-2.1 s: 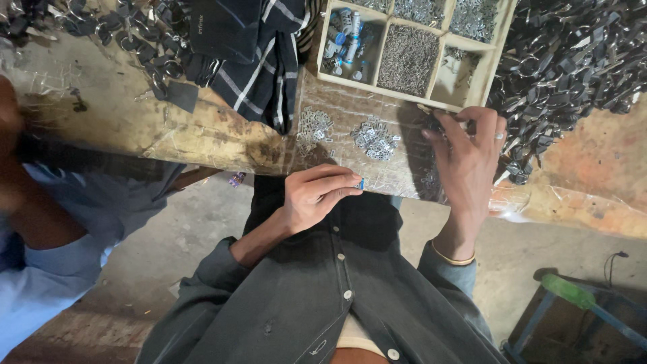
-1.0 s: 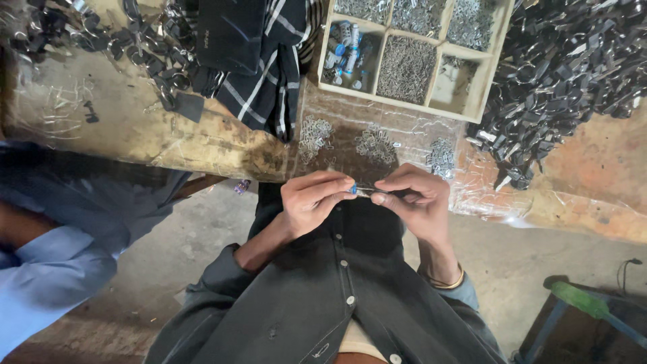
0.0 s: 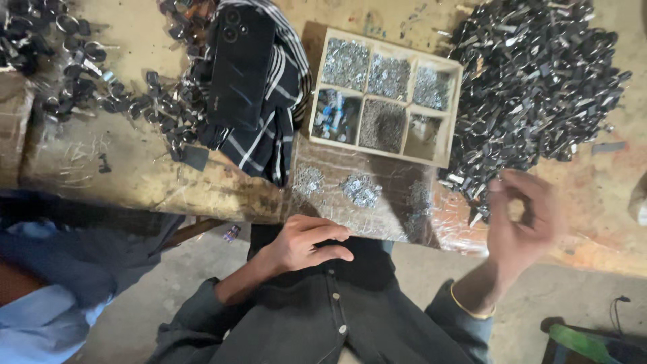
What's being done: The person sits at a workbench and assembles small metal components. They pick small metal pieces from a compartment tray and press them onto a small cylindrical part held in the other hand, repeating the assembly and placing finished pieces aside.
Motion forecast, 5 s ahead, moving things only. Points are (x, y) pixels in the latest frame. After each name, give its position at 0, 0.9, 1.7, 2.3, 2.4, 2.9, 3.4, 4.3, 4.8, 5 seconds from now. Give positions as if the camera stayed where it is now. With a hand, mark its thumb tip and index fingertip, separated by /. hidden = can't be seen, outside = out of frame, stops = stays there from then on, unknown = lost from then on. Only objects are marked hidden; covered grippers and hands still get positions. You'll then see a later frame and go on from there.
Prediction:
small metal lock cylinder with blue end: hidden hidden (370, 110) (373, 111) (375, 111) (376, 103) (380, 106) (381, 101) (379, 108) (379, 108)
black-headed key set: hidden (498, 207) (419, 178) (411, 172) (409, 171) (403, 167) stops
left hand: (348, 257)/(343, 235) (350, 125)/(342, 113) (371, 117)/(373, 105) (374, 117)/(384, 101) (375, 116)/(385, 99) (375, 111)/(382, 92) (380, 115)/(381, 99) (378, 112)/(379, 97) (379, 116)/(381, 102) (380, 117)/(381, 102)
right hand: (495, 184)/(509, 179) (503, 194)/(510, 203) (404, 175)/(411, 166) (399, 165)/(400, 155) (398, 149)/(399, 138) (393, 116)/(393, 106) (395, 112)/(390, 101) (391, 113)/(396, 104) (394, 108)/(395, 98) (391, 111)/(390, 101)

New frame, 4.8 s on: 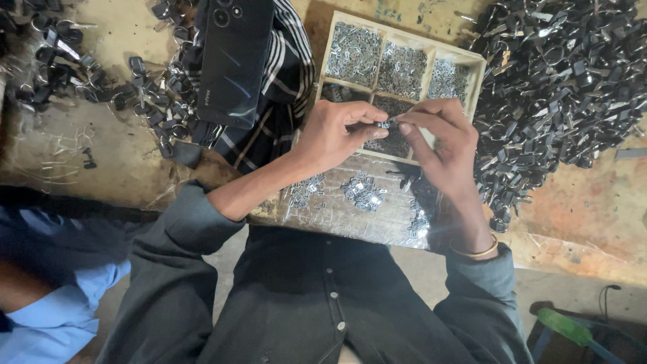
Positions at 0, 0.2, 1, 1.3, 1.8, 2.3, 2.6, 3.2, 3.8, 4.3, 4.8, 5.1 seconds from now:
right hand: (401, 127)/(403, 117) (397, 131)/(397, 120) (414, 120)/(420, 113) (413, 121)/(416, 115) (397, 132)/(391, 123) (400, 128)/(401, 120) (400, 126)/(398, 120) (396, 130)/(399, 119) (401, 124)/(405, 117) (398, 130)/(398, 121) (400, 128)/(399, 119) (396, 135)/(395, 122)

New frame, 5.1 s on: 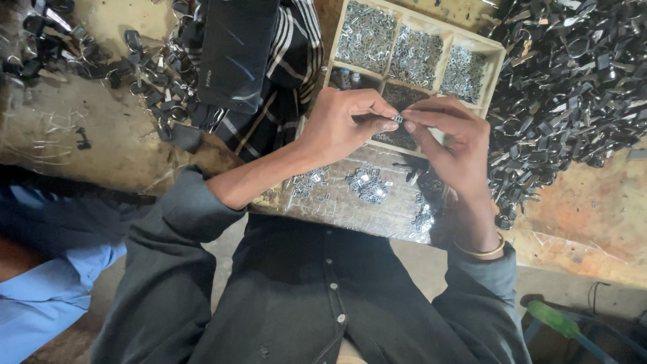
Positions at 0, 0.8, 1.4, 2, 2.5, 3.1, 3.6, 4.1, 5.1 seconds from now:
small metal lock cylinder with blue end: (397, 118) (396, 123) (349, 215) (339, 240) (342, 236) (339, 237) (337, 235) (345, 241) (345, 238)
left hand: (393, 125)/(394, 115) (392, 126)/(391, 115) (336, 222)/(333, 210) (334, 249)/(332, 236) (337, 244)/(334, 232) (334, 247)/(332, 235) (331, 246)/(329, 233) (337, 251)/(337, 242) (337, 248)/(336, 237)
right hand: (408, 127)/(408, 112) (416, 193)/(419, 186) (366, 240)/(384, 225) (363, 250)/(373, 236) (360, 245)/(362, 237) (347, 248)/(348, 233) (357, 248)/(358, 246) (352, 250)/(357, 247) (386, 253)/(410, 239)

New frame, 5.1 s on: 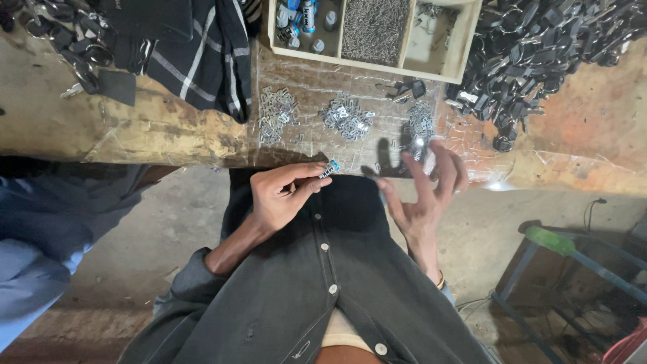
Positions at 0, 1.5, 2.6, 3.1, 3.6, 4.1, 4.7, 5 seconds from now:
small metal lock cylinder with blue end: (329, 169) (286, 159) (281, 161) (314, 166) (316, 170) (317, 167) stops
left hand: (321, 181)/(318, 169) (279, 171)/(276, 161) (275, 174)/(270, 165) (308, 178)/(304, 165) (309, 182)/(305, 172) (310, 179)/(307, 166) (315, 180)/(308, 166) (310, 179)/(308, 170)
right hand: (376, 179)/(401, 159) (307, 177)/(303, 152) (294, 180)/(292, 158) (323, 175)/(324, 168) (333, 171)/(336, 155) (340, 178)/(350, 161) (330, 179)/(333, 173) (323, 180)/(336, 170)

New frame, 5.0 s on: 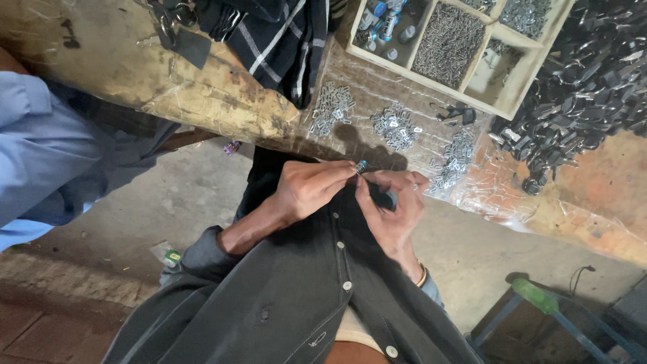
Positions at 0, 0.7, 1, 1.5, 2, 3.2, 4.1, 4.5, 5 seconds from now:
small metal lock cylinder with blue end: (360, 167) (366, 190) (369, 184) (368, 176) (373, 176) hidden hidden hidden hidden
black-headed key set: (460, 114) (461, 118) (464, 127) (464, 185) (395, 182) hidden hidden hidden hidden
small metal lock cylinder with blue end: hidden hidden hidden hidden hidden hidden (452, 24) (456, 28) (461, 10)
black-headed key set: hidden hidden hidden hidden hidden (543, 171) (477, 124) hidden hidden
left hand: (347, 178)/(349, 168) (362, 197)/(367, 183) (366, 193)/(371, 177) (366, 180)/(368, 166) (366, 178)/(368, 163) (392, 101)/(394, 83) (448, 38)/(460, 16) (449, 39)/(463, 12) (448, 22)/outside
right hand: (360, 181)/(377, 174) (455, 129)/(473, 113) (456, 131)/(476, 116) (460, 181)/(479, 169) (386, 181)/(395, 171) (536, 177)/(543, 174) (470, 112)/(482, 97) (451, 53)/(465, 38) (451, 41)/(472, 28)

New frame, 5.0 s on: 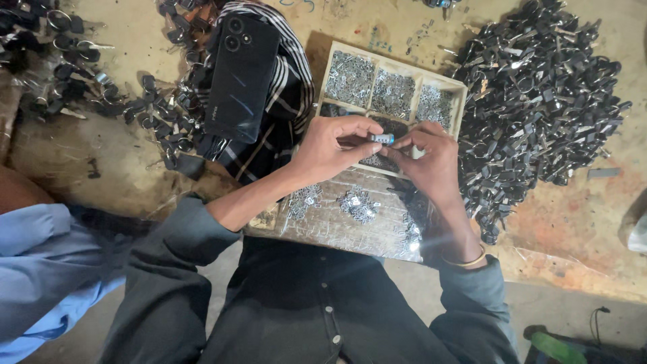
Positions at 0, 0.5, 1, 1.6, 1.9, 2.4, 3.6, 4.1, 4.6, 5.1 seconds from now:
small metal lock cylinder with blue end: (382, 139) (384, 135) (378, 140) (381, 135) (381, 135) (379, 141) (380, 147) stops
left hand: (375, 147)/(380, 131) (377, 143)/(380, 124) (379, 149)/(378, 134) (375, 146)/(379, 130) (377, 145)/(379, 128) (378, 150)/(379, 133) (381, 156)/(380, 140) (380, 160)/(378, 142) stops
right hand: (384, 153)/(396, 144) (393, 142)/(392, 136) (389, 143)/(384, 137) (386, 150)/(392, 139) (391, 147)/(398, 138) (388, 145)/(387, 139) (387, 149)/(385, 142) (387, 149)/(387, 143) (386, 155)/(383, 147) (391, 148)/(393, 142)

